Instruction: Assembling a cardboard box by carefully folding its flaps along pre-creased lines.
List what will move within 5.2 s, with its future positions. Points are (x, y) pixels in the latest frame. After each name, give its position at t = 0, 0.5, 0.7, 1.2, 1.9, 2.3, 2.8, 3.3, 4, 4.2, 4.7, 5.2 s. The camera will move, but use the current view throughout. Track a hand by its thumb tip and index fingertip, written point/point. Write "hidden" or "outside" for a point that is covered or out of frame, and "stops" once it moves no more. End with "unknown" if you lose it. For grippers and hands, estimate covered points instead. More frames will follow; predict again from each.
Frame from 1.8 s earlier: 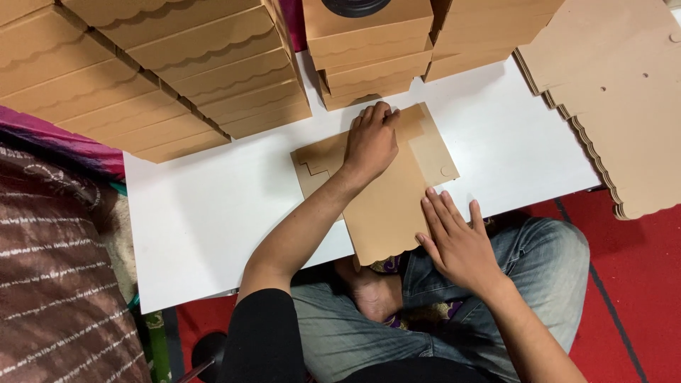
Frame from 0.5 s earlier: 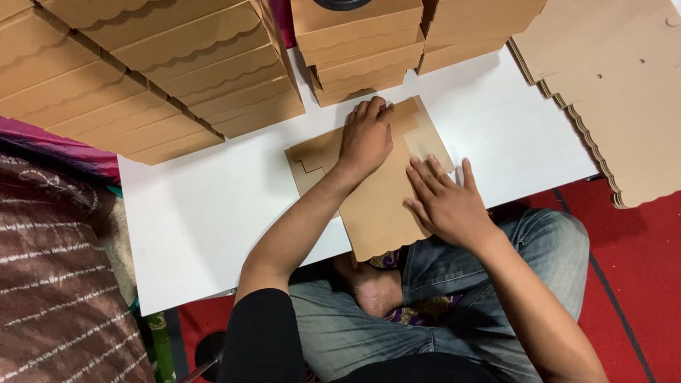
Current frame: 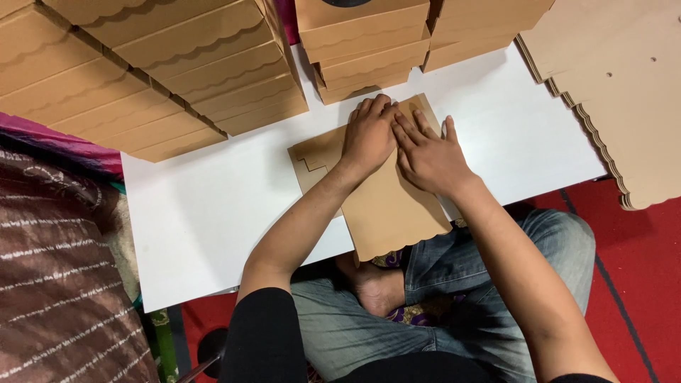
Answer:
left hand: (385, 125)/(396, 109) (386, 126)/(395, 108) (388, 125)/(395, 107) (401, 124)/(395, 107) (402, 123)/(396, 108) (401, 123)/(396, 108) (401, 123)/(396, 108) (399, 122)/(395, 109) (386, 126)/(395, 107) stops
right hand: (403, 150)/(393, 124) (399, 147)/(392, 122) (404, 165)/(399, 138) (436, 232)/(428, 204) (445, 235)/(436, 224) (448, 231)/(442, 229) (450, 231)/(443, 232) (430, 224)/(425, 201) (404, 156)/(396, 130) (399, 145)/(392, 121) (401, 131)/(399, 122) (398, 125)/(392, 118)

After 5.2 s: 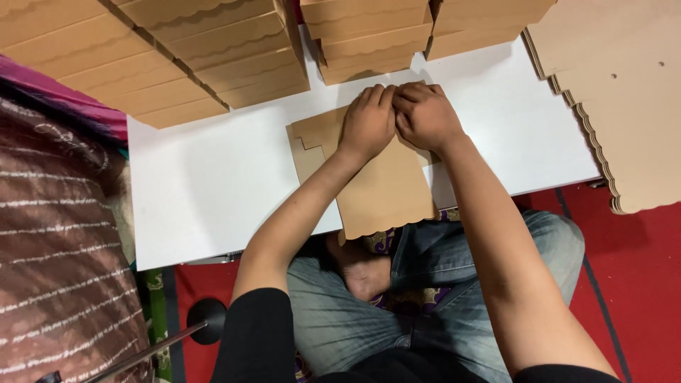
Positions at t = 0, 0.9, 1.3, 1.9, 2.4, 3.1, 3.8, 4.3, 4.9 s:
left hand: (387, 108)/(393, 89) (327, 145)/(316, 131) (339, 187)/(331, 177) (352, 223)/(344, 213) (354, 200)/(336, 187) (349, 143)/(331, 128) (346, 145)/(331, 134) (350, 192)/(342, 182) (359, 230)/(352, 218)

